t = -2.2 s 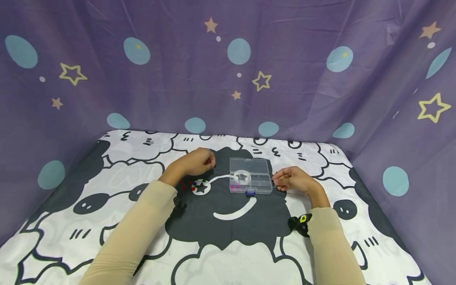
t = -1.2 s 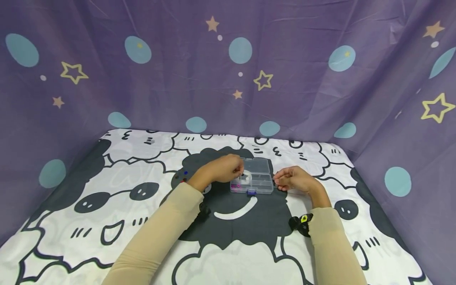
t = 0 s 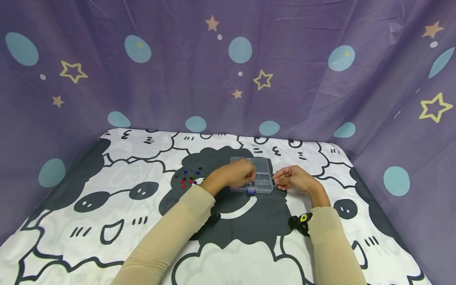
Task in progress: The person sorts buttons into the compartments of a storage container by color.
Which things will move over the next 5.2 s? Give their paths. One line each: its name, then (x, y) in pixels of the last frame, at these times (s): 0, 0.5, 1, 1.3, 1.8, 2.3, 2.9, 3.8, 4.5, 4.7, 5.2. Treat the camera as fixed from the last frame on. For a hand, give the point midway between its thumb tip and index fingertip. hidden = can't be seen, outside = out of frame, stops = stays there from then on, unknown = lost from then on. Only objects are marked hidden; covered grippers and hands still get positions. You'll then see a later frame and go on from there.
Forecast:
blue button: (185, 172) (185, 172) (185, 172) (185, 172) (185, 172) (185, 172) (185, 172) (186, 171) (195, 167) (200, 166) (210, 168)
left hand: (247, 179) (241, 176) (227, 172) (220, 172) (202, 168) (184, 167) (179, 172) (179, 172) (188, 168) (194, 167) (204, 169)

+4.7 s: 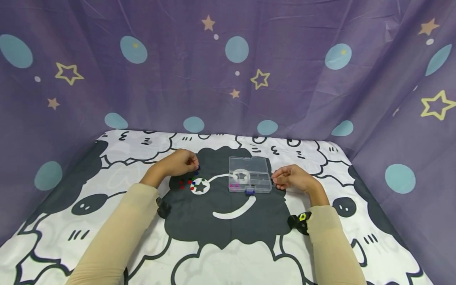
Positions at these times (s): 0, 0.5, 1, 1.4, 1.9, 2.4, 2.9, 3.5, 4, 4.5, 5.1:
blue button: (198, 167) (208, 168) (217, 171) (223, 171) (229, 172) (231, 172) (235, 176) stops
left hand: (192, 168) (202, 170) (211, 171) (217, 171) (222, 172) (224, 173) (215, 171) (199, 169) (191, 173) stops

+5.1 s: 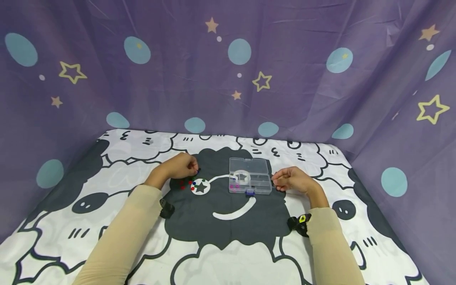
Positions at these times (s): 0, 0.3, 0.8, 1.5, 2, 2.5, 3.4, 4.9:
blue button: (197, 173) (200, 170) (208, 169) (221, 169) (229, 173) (233, 173) (236, 177) (236, 177)
left hand: (191, 172) (193, 172) (201, 170) (215, 170) (221, 173) (226, 174) (215, 172) (188, 183)

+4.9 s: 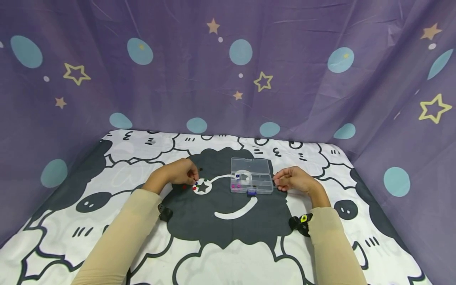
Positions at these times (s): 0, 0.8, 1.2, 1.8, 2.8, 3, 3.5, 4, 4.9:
blue button: (195, 182) (195, 182) (194, 182) (199, 177) (214, 174) (217, 173) (224, 173) (231, 173) (237, 178)
left hand: (190, 183) (187, 183) (187, 183) (192, 178) (207, 174) (210, 175) (217, 174) (223, 175) (222, 172)

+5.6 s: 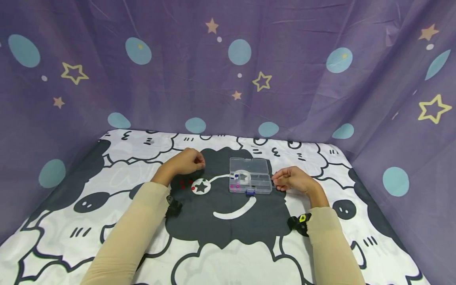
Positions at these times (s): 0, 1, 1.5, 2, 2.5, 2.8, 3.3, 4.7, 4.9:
black button: (200, 169) (200, 169) (199, 169) (203, 166) (213, 166) (219, 166) (228, 167) (248, 175) (249, 176)
left hand: (199, 167) (194, 170) (192, 169) (197, 166) (207, 166) (213, 166) (222, 168) (242, 176) (244, 177)

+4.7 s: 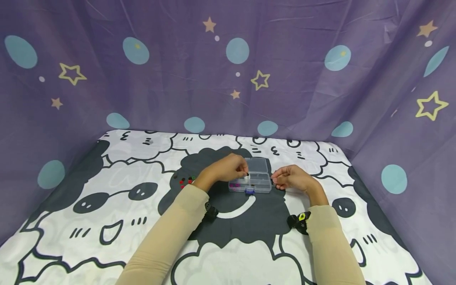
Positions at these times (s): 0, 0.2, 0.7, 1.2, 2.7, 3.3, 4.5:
black button: (247, 174) (249, 175) (252, 177) (251, 186) stops
left hand: (241, 175) (243, 176) (245, 177) (246, 178) (192, 168) (174, 172) (166, 178)

